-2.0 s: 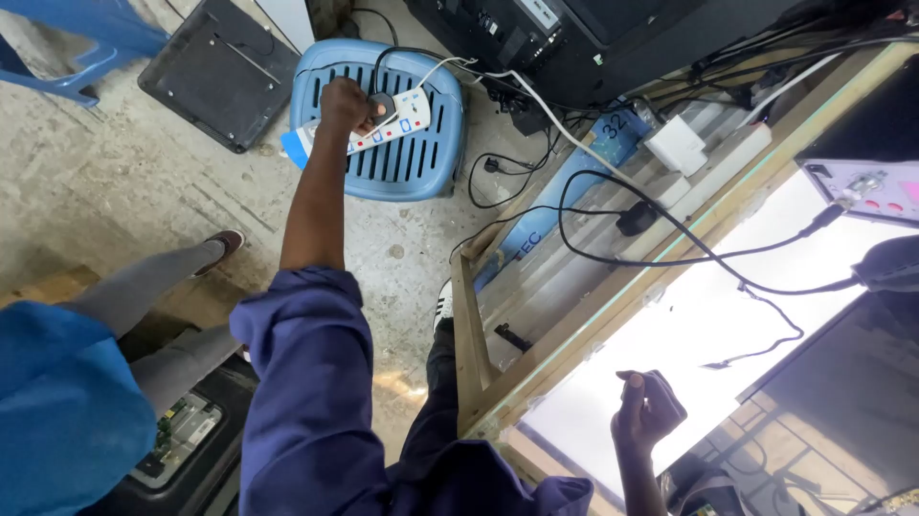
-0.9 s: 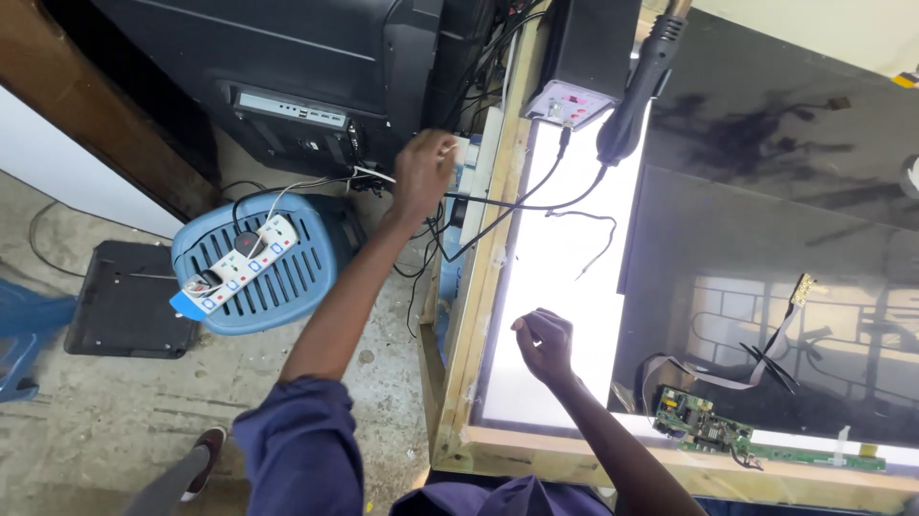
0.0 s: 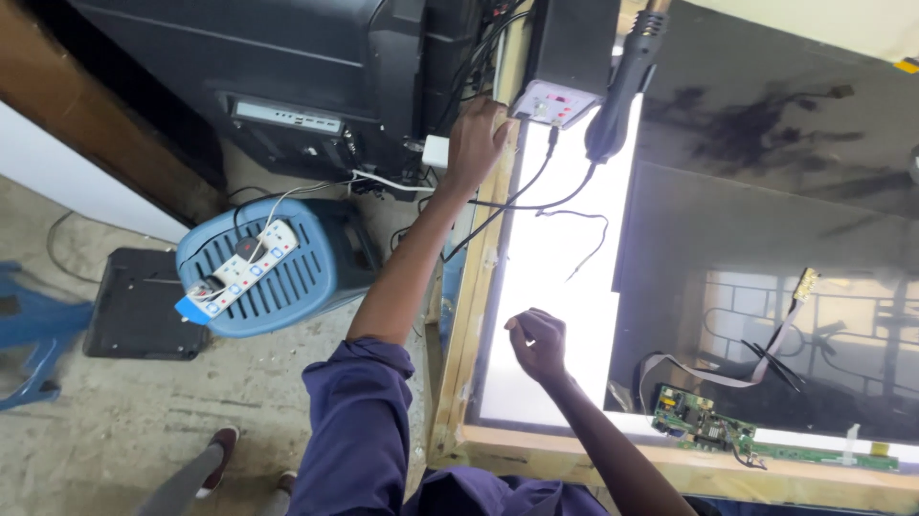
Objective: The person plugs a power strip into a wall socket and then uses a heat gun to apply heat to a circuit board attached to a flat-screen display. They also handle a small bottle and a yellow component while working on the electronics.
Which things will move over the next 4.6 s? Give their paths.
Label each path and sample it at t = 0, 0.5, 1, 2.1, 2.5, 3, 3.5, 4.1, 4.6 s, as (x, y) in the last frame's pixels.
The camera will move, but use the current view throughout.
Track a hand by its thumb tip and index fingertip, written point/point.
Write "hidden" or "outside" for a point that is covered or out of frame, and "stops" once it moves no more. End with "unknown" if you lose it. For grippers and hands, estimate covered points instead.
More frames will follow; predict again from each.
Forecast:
left hand: (513, 121)/(504, 113) (332, 317)/(335, 309) (236, 249)/(219, 247) (275, 215)/(259, 233) (277, 215)/(267, 233) (282, 225)/(274, 238) (276, 242)/(268, 243) (262, 234)/(253, 230) (441, 206)/(450, 183)

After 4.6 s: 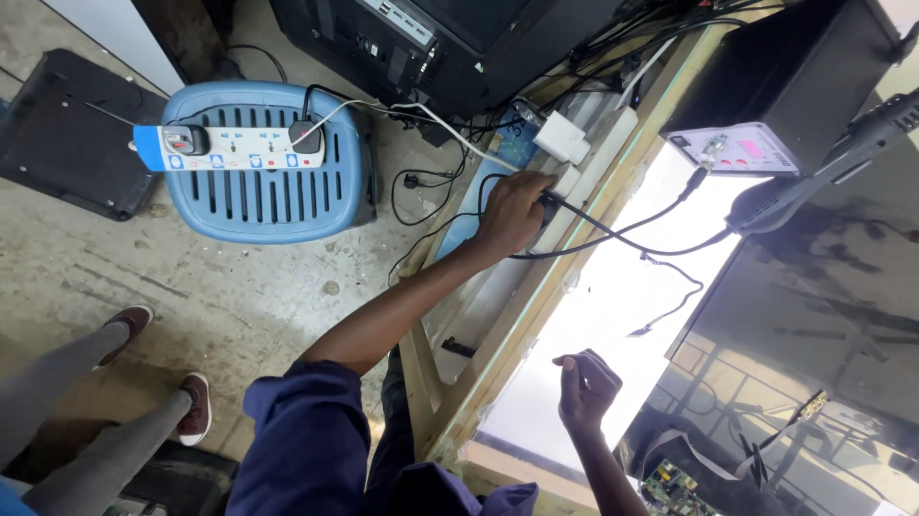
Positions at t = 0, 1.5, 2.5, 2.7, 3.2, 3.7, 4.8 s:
black heat gun: (818, 169) (818, 169) (818, 169) (818, 169) (818, 169) (818, 169) outside
small yellow and black component: (559, 360) (558, 354) (560, 358) (561, 356) (554, 347) (630, 321) (630, 321)
left hand: (534, 198)/(557, 178) (679, 154)/(686, 121) (689, 152)/(675, 127) (688, 147)/(675, 131) (595, 297)/(598, 290) (551, 372)/(551, 371) (547, 372)/(552, 371)
right hand: (571, 360)/(553, 366) (582, 359)/(561, 366) (594, 364)/(571, 371) (594, 364)/(571, 371) (581, 358)/(566, 365) (736, 274)/(702, 271) outside/(841, 358)

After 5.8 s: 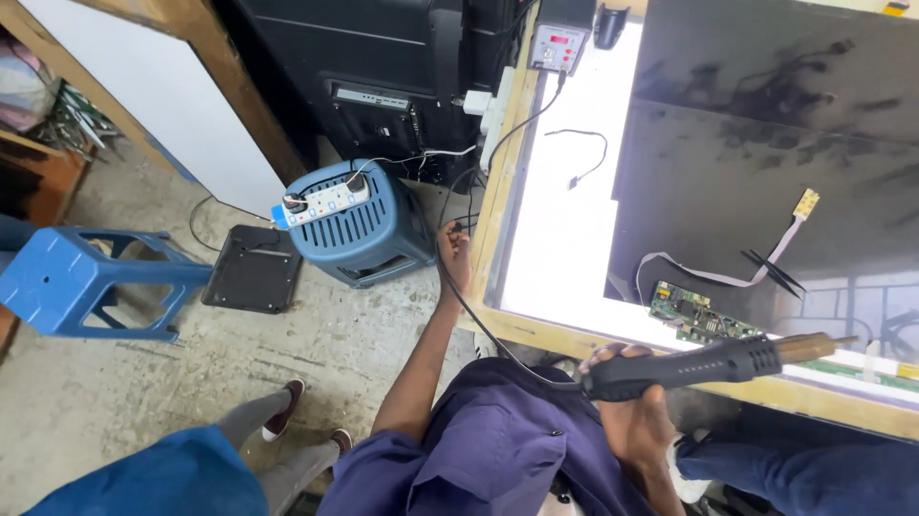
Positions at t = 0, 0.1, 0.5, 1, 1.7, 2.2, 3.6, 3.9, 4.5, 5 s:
black heat gun: (689, 368) (661, 360) (568, 325) (431, 173) (422, 158) (456, 166) (449, 188) (440, 224) (332, 259) (551, 375)
left hand: (463, 235)/(456, 222) (457, 236)/(452, 224) (455, 252)/(456, 247) (410, 258)/(412, 248) (443, 159)/(429, 151) (462, 180)/(461, 175) (443, 213)/(424, 175) (432, 247)/(425, 229) (359, 286)/(338, 285) (511, 378)/(490, 364)
right hand: (655, 391)/(626, 357) (631, 375)/(604, 344) (527, 339)/(520, 315) (409, 204)/(417, 187) (439, 224)/(437, 218) (436, 221)/(433, 218) (439, 213)/(435, 212) (438, 212)/(436, 212) (468, 233)/(456, 239) (558, 406)/(532, 376)

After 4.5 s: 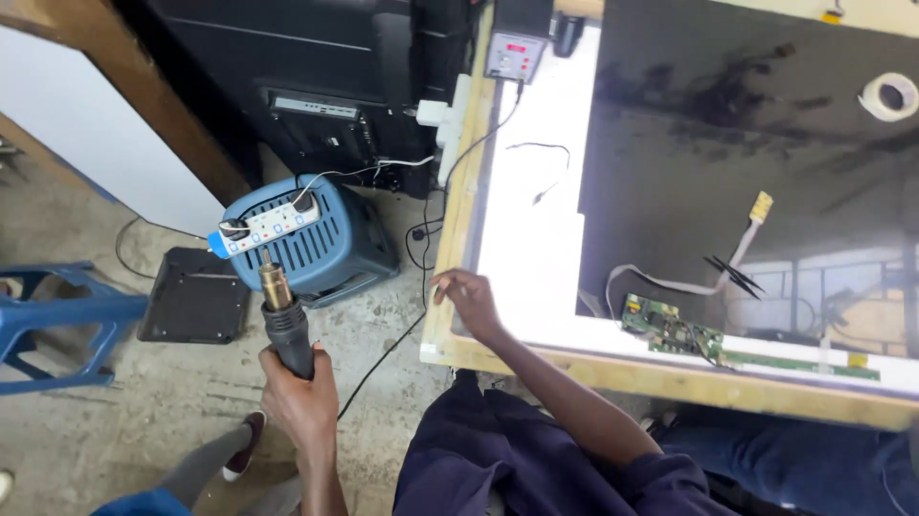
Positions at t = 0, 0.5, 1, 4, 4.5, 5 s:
black heat gun: (287, 327) (535, 444) (619, 485) hidden hidden (523, 373)
left hand: (321, 352)/(297, 354) (503, 452)/(480, 440) outside/(584, 478) unknown
right hand: (442, 282)/(429, 288) (563, 498)/(530, 459) (683, 515)/(648, 514) (838, 343)/(802, 351) unknown

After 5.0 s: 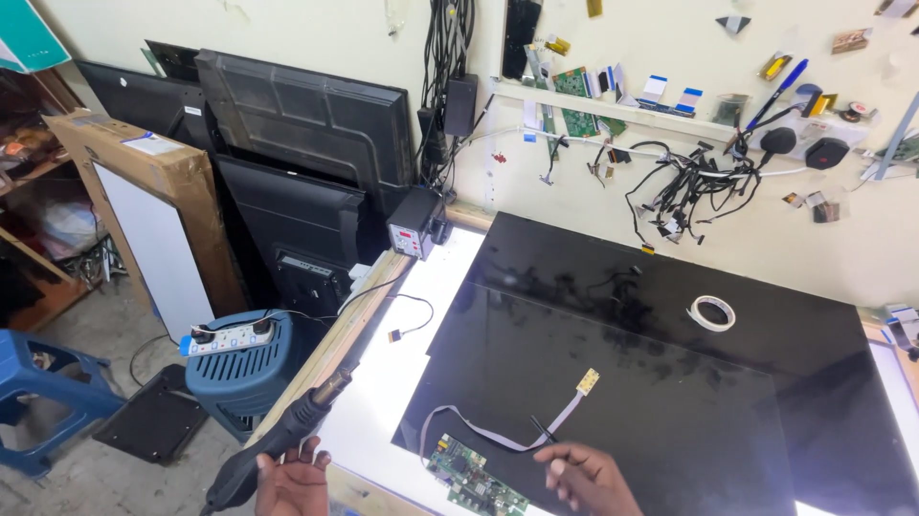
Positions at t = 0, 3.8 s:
right hand: (552, 463)/(537, 459) outside

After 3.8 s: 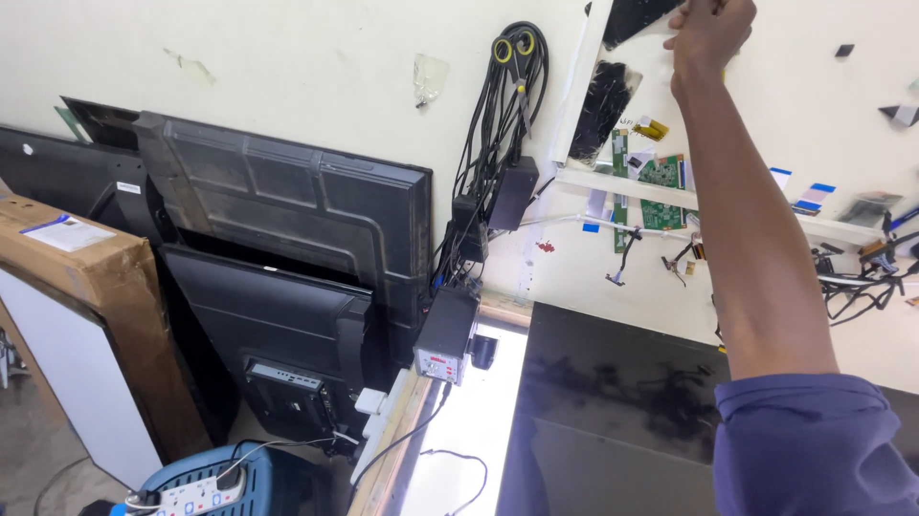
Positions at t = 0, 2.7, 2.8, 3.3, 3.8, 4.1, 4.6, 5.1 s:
cracked black glass screen protector: (635, 20) outside outside outside outside outside outside outside
right hand: outside/(695, 3) outside outside outside outside outside outside outside

